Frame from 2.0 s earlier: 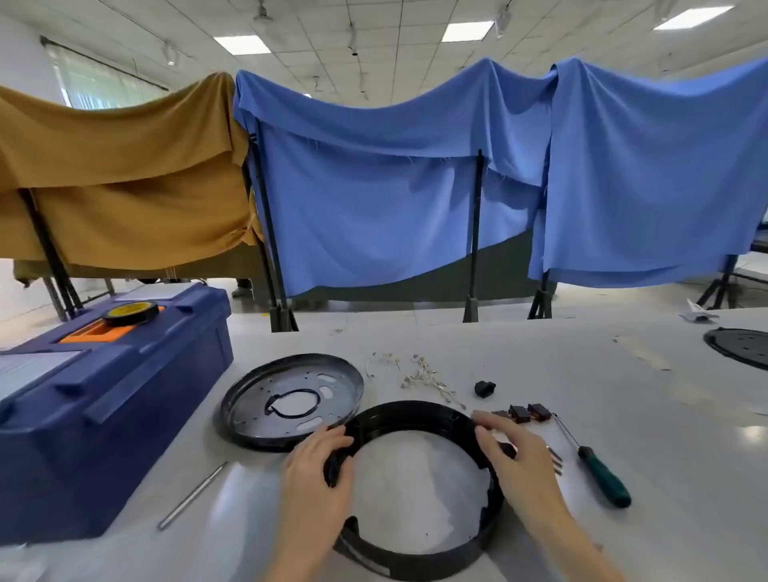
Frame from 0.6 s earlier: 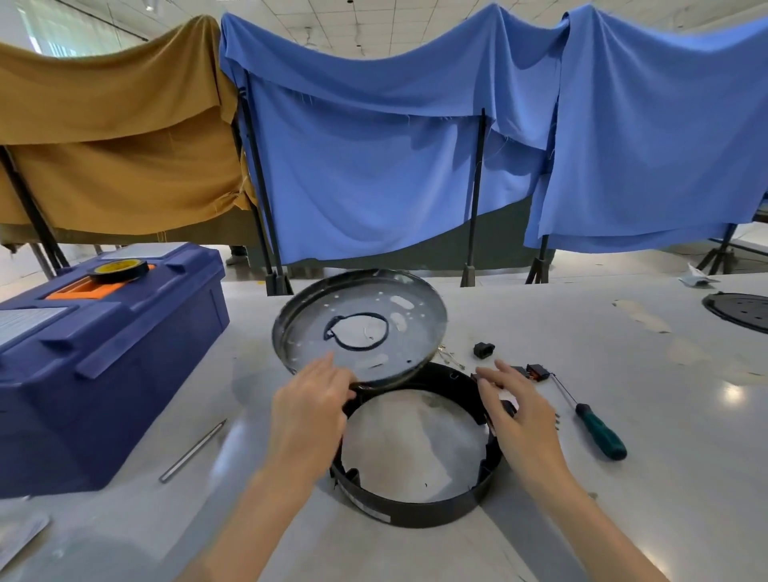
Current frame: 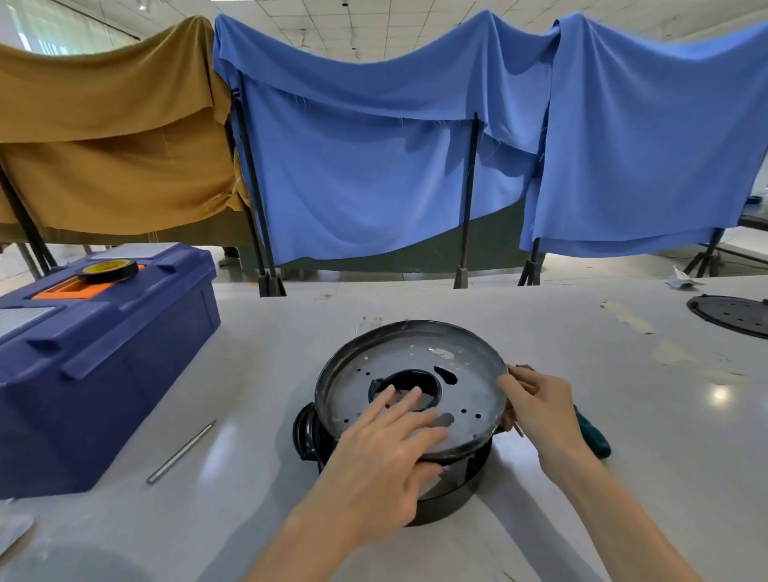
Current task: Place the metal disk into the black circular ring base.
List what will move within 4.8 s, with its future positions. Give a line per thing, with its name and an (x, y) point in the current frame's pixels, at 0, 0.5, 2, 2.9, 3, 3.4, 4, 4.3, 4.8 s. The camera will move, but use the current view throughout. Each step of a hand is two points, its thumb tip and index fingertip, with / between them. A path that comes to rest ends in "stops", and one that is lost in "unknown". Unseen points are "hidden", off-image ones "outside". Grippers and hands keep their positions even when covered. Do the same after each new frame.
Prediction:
perforated gray metal disk: (412, 389) (409, 404) (404, 410) stops
small silver screw: hidden hidden hidden hidden (527, 369) (458, 405) (459, 455) (469, 455) (473, 456)
left hand: (436, 472)/(443, 439) (448, 475)/(466, 452) (464, 493)/(490, 452) (486, 528)/(487, 448) (489, 498)/(487, 439) (472, 412)/(484, 398) (459, 435)/(457, 439) (469, 433)/(467, 437) (477, 431)/(474, 439)
right hand: (504, 386)/(493, 391) (503, 400)/(499, 415) (512, 406)/(515, 398) (516, 386)/(518, 393) (527, 363)/(531, 371) (454, 401)/(450, 357) (495, 419)/(466, 378) (494, 419)/(464, 384) (492, 418)/(462, 385)

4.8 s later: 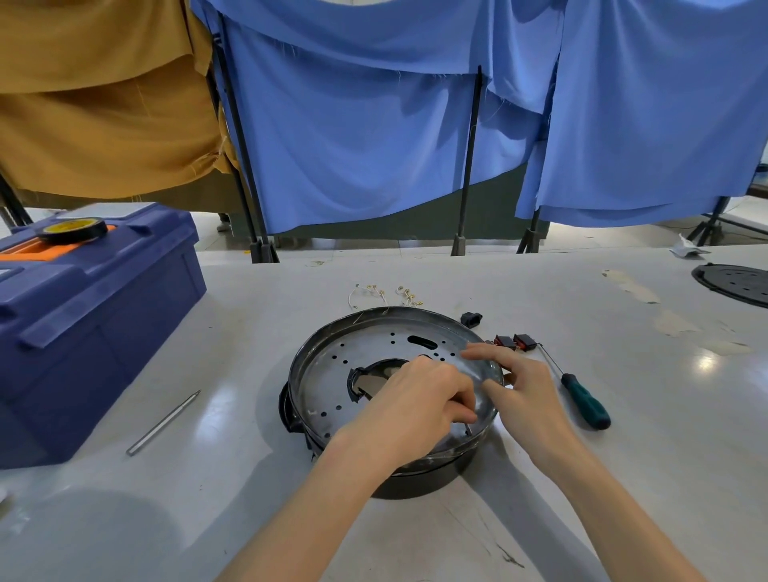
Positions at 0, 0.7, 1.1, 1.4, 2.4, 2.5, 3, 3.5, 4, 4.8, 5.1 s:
perforated gray metal disk: (396, 378) (395, 378) (395, 380) (395, 380) (396, 382) (395, 383) (394, 382) (395, 370) (389, 370) (377, 347) (377, 344)
black circular ring base: (384, 428) (384, 428) (384, 428) (384, 428) (384, 428) (384, 428) (389, 427) (395, 406) (393, 402) (380, 386) (380, 383)
left hand: (473, 403)/(469, 411) (475, 398)/(477, 405) (440, 411)/(474, 415) (479, 413)/(477, 415) (492, 469)/(476, 414) (484, 469)/(473, 418) (457, 460)/(476, 419) (457, 442)/(466, 415) (457, 436)/(456, 418) (434, 404)/(421, 392) (432, 405)/(448, 366)
right hand: (489, 389)/(459, 355) (487, 388)/(457, 354) (489, 389)/(458, 357) (489, 388)/(458, 356) (491, 388)/(459, 359) (491, 389)/(458, 359) (490, 361)/(488, 384) (480, 354)/(484, 374) (479, 352)/(483, 374) (486, 349)/(472, 370) (486, 347)/(471, 368)

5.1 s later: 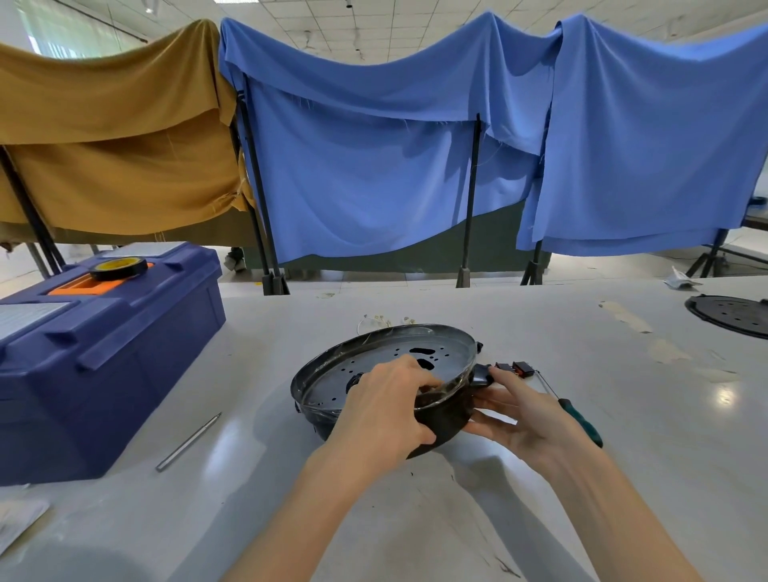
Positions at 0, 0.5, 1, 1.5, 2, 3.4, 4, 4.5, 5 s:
perforated gray metal disk: (384, 368) (388, 369) (390, 364) (373, 361) (371, 355) (370, 311) (350, 356) (353, 363) (355, 362)
black circular ring base: (386, 402) (388, 403) (387, 401) (378, 398) (377, 390) (374, 352) (367, 372) (369, 374) (374, 375)
small silver nut: hidden hidden hidden hidden (525, 393) (436, 356) (408, 331) (407, 335) (413, 338)
left hand: (432, 422)/(447, 388) (441, 475)/(452, 373) (414, 440)/(454, 358) (413, 411)/(450, 338) (410, 415)/(443, 332) (412, 370)/(397, 274) (398, 346)/(379, 269) (409, 346)/(383, 267) (415, 352)/(390, 268)
right hand: (483, 371)/(470, 391) (484, 372)/(473, 388) (482, 364)/(467, 378) (472, 369)/(459, 381) (534, 401)/(526, 389) (440, 364)/(442, 357) (410, 338)/(414, 325) (407, 329)/(413, 319) (411, 332)/(425, 331)

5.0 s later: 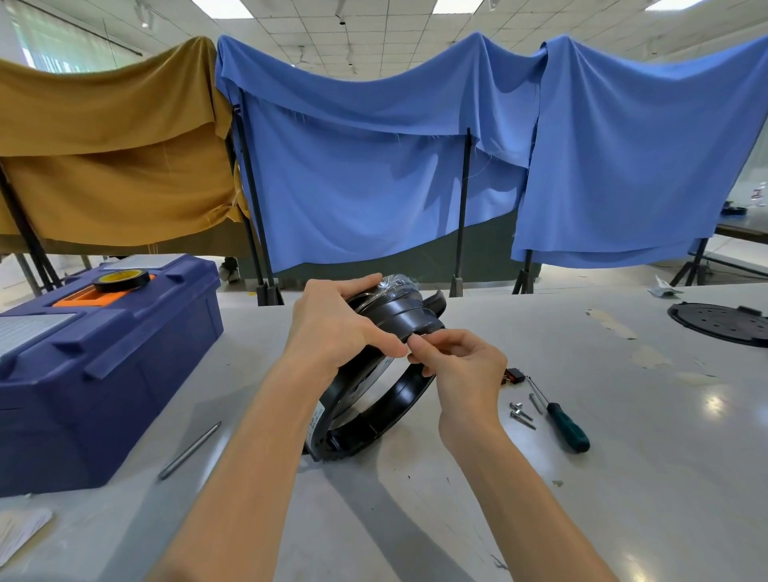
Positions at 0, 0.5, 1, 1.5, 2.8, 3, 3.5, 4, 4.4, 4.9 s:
perforated gray metal disk: (355, 370) (354, 370) (352, 347) (351, 358) (370, 412) stops
black circular ring base: (373, 382) (382, 383) (375, 377) (368, 385) (365, 452) (364, 452) (365, 451) (363, 453) (360, 458) (360, 458)
green-handled screwdriver: (558, 415) (558, 415) (558, 415) (558, 415) (558, 415) (558, 415) (558, 415) (558, 415) (558, 415) (545, 404)
left hand: (412, 360)/(387, 281) (421, 358)/(393, 280) (425, 353)/(390, 274) (432, 373)/(413, 288) (421, 551)/(454, 454) (415, 483)/(453, 410) (414, 474)/(446, 427) (443, 511)/(424, 381) (425, 422)/(425, 398) (418, 453)/(429, 420)
right hand: (407, 341)/(420, 340) (410, 340)/(410, 345) (419, 345)/(427, 342) (429, 396)/(428, 373) (456, 472)/(457, 474) (463, 464)/(467, 463) (462, 456)/(450, 446) (481, 425)/(470, 420) (510, 400)/(501, 396) (551, 424)/(550, 401)

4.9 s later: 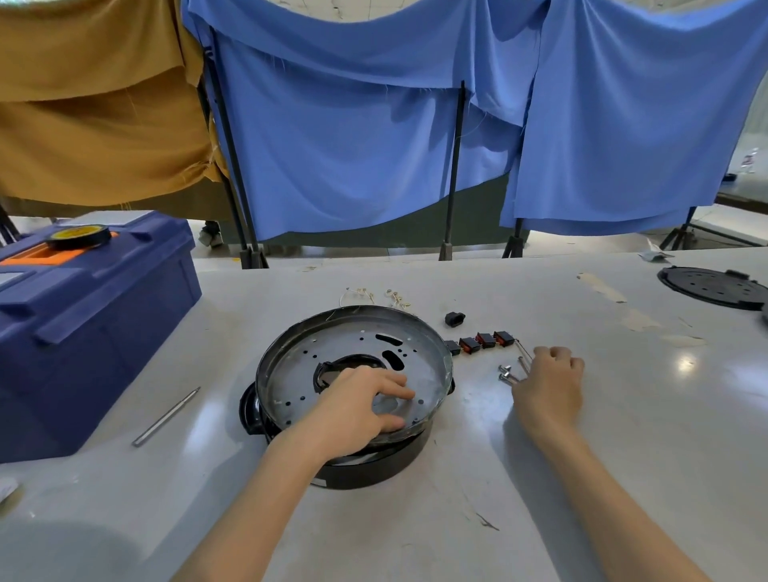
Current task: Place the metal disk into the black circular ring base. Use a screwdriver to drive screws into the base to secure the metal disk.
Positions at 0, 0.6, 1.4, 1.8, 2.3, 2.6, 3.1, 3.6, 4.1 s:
perforated gray metal disk: (354, 374) (354, 376) (345, 381) (346, 382) (344, 382) stops
green-handled screwdriver: (536, 366) (528, 328) (443, 325) (439, 343) (431, 345) (427, 345) (376, 346) (342, 362) (374, 347)
left hand: (405, 416)/(417, 383) (408, 417)/(419, 391) (406, 416)/(424, 402) (407, 416)/(421, 403) (405, 417)/(420, 401) (405, 418)/(419, 402) (407, 422)/(415, 410) (407, 417)/(418, 401) (439, 354)/(440, 356)
right hand: (540, 386)/(540, 363) (524, 327)/(520, 320) (471, 290)/(475, 302) (454, 306)/(461, 315) (446, 308)/(455, 314) (438, 311)/(451, 316) (412, 311)/(400, 292) (387, 334)/(380, 308) (369, 317)/(416, 314)

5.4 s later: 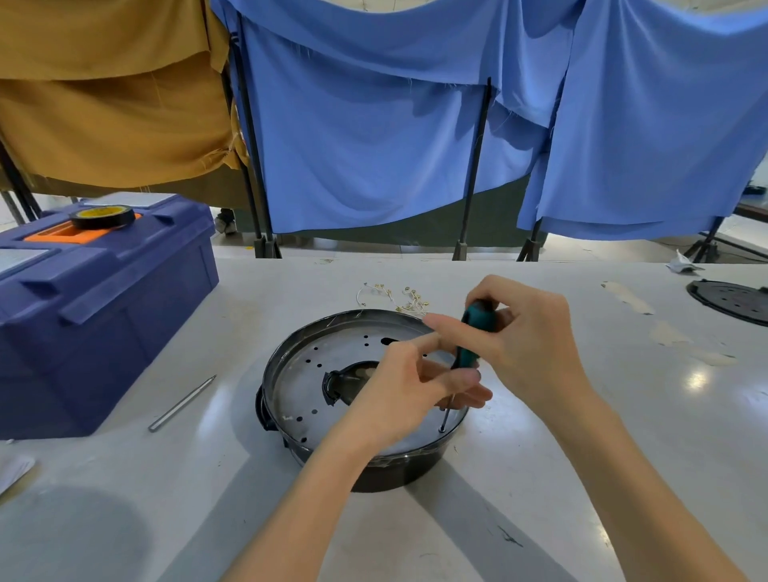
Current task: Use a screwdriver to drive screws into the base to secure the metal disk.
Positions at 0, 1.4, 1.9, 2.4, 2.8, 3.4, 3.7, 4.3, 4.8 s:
green-handled screwdriver: (466, 358) (454, 355) (466, 356) (458, 353) (449, 352) (452, 354) (462, 363) (462, 361) (455, 356)
left hand: (477, 371)/(478, 356) (444, 364)/(462, 358) (459, 369)/(478, 365) (465, 366)/(472, 360) (452, 356)/(474, 368) (461, 360)/(467, 359) (456, 361)/(484, 368) (465, 375)/(482, 367) (453, 372)/(471, 363)
right hand: (431, 314)/(459, 314) (435, 309)/(434, 296) (429, 293)/(481, 322) (435, 306)/(446, 306) (426, 287)/(451, 315) (429, 303)/(440, 310) (445, 291)/(474, 323) (456, 300)/(477, 326) (439, 296)/(450, 306)

